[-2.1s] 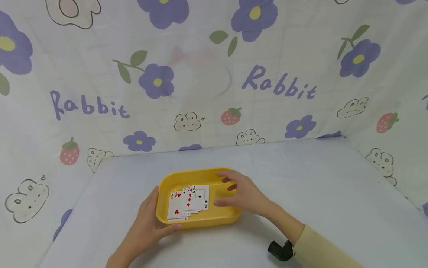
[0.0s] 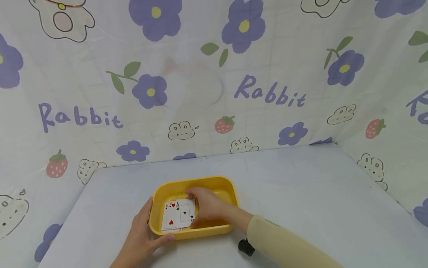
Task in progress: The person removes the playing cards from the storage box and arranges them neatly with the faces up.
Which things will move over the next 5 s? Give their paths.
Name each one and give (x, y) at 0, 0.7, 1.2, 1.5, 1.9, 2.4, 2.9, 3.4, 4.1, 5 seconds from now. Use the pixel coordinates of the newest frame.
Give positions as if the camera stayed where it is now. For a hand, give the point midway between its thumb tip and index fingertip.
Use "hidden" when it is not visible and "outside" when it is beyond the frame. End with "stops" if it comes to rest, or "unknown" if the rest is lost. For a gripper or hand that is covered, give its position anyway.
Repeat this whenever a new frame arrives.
ace of clubs card: (185, 213) (182, 216) (181, 213) (185, 208) (216, 197) (252, 197) (263, 201) (262, 207) stops
right hand: (193, 202) (190, 206) (189, 203) (193, 200) (221, 191) (254, 191) (264, 194) (264, 199) (263, 200) (259, 185)

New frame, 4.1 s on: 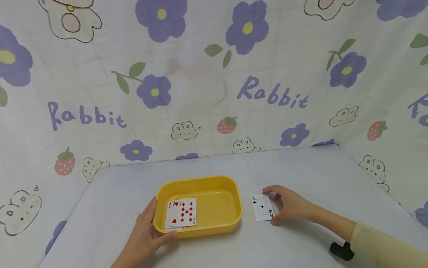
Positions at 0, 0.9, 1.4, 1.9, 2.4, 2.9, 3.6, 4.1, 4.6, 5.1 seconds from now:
right hand: (265, 200) (261, 185) (240, 183) (209, 194) (196, 206) (194, 207) (193, 202) stops

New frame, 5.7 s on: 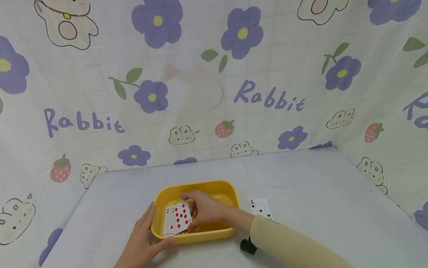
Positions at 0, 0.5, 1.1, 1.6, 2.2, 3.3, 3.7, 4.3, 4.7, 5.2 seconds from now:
eight of diamonds card: (181, 217) (184, 216) (215, 197) (250, 198) (281, 203) (283, 209) stops
right hand: (190, 206) (193, 206) (223, 190) (253, 192) (282, 195) (284, 201) (283, 202) (283, 202) (283, 202) (277, 188)

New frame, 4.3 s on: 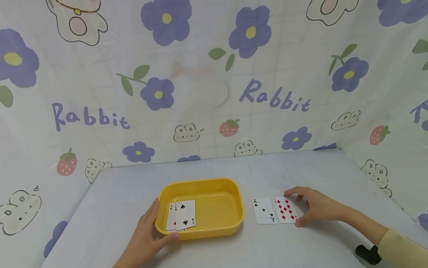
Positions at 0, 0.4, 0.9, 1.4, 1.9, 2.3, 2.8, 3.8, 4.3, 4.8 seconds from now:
right hand: (286, 202) (286, 202) (281, 188) (224, 195) (192, 201) (195, 205) (194, 206) stops

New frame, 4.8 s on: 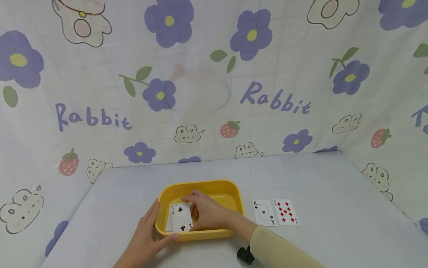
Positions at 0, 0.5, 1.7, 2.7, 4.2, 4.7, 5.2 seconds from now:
two of clubs card: (182, 218) (183, 215) (252, 223) (305, 205) (307, 211) stops
right hand: (191, 208) (190, 206) (254, 213) (303, 197) stops

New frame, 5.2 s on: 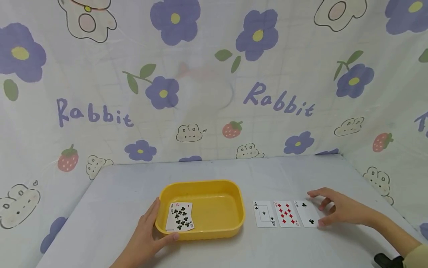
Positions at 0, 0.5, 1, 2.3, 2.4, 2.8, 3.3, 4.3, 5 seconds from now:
right hand: (307, 200) (268, 192) (219, 201) (194, 209) (193, 209) (193, 208) (194, 201) (189, 206) (189, 208)

